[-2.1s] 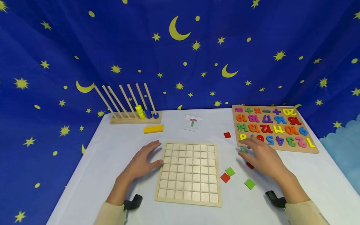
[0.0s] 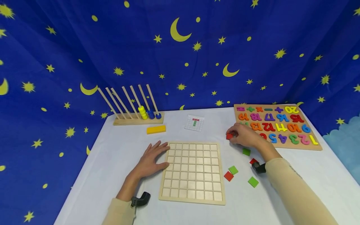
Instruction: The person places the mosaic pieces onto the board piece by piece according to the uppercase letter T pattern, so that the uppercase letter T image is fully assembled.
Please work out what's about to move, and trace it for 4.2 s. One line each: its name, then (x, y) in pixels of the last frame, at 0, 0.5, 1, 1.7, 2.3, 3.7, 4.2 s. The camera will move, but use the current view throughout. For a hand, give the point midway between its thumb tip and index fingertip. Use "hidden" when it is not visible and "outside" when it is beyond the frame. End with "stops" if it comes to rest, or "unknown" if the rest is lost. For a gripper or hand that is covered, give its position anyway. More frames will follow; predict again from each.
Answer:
red square tile: (229, 136) (229, 135) (225, 136) (211, 140) (199, 145) (186, 152) (186, 153)
right hand: (227, 138) (228, 138) (223, 138) (209, 142) (196, 147) (184, 154) (183, 154)

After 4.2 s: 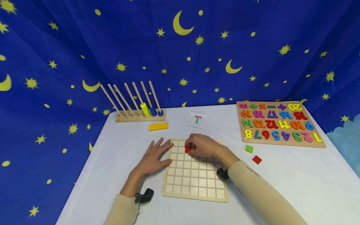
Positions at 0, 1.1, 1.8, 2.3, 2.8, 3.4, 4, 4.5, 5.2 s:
red square tile: (257, 159) (257, 159) (257, 159) (257, 159) (257, 159) (257, 159) (258, 160) (257, 159) (245, 152)
right hand: (186, 151) (205, 146) (227, 151) (245, 154) (256, 158) (255, 161) (255, 161) (254, 162) (243, 156)

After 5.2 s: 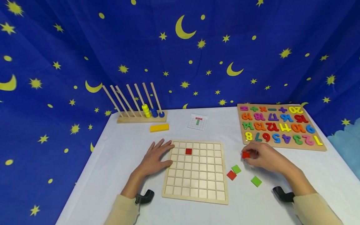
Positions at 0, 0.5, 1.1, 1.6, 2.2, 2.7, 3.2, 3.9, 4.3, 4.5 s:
red square tile: (246, 154) (237, 151) (224, 148) (214, 146) (204, 147) (197, 149) (196, 151) stops
right hand: (243, 158) (235, 154) (221, 151) (210, 150) (200, 149) (193, 151) (193, 153) (198, 148) (208, 150) (211, 152)

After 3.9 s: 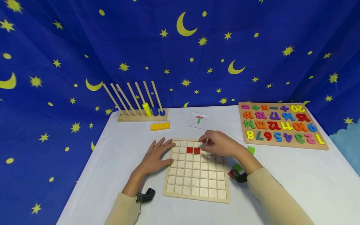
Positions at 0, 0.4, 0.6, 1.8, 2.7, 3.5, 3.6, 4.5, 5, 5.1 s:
red square tile: (231, 174) (231, 174) (231, 174) (233, 174) (236, 168) (232, 158) (231, 157) (216, 147) (207, 149) (206, 149)
right hand: (199, 146) (209, 149) (212, 151) (230, 175) (233, 171) (228, 162) (228, 161) (213, 151) (205, 151) (203, 151)

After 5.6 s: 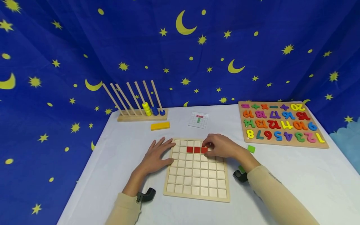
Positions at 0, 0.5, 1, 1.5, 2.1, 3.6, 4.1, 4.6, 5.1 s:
green square tile: (251, 149) (251, 149) hidden hidden hidden (254, 152) (253, 152) (247, 153) (237, 153)
right hand: (202, 152) (204, 151) (211, 149) (224, 151) (238, 149) (251, 153) (250, 153) (244, 154) (234, 155)

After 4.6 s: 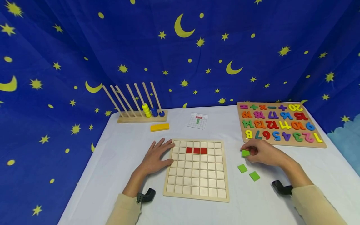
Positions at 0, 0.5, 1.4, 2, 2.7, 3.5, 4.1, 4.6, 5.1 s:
green square tile: (246, 153) (236, 153) (218, 154) (211, 153) (201, 154) (196, 157) stops
right hand: (243, 154) (233, 155) (215, 156) (208, 156) (198, 156) (193, 159) (206, 155) (218, 156) (230, 160)

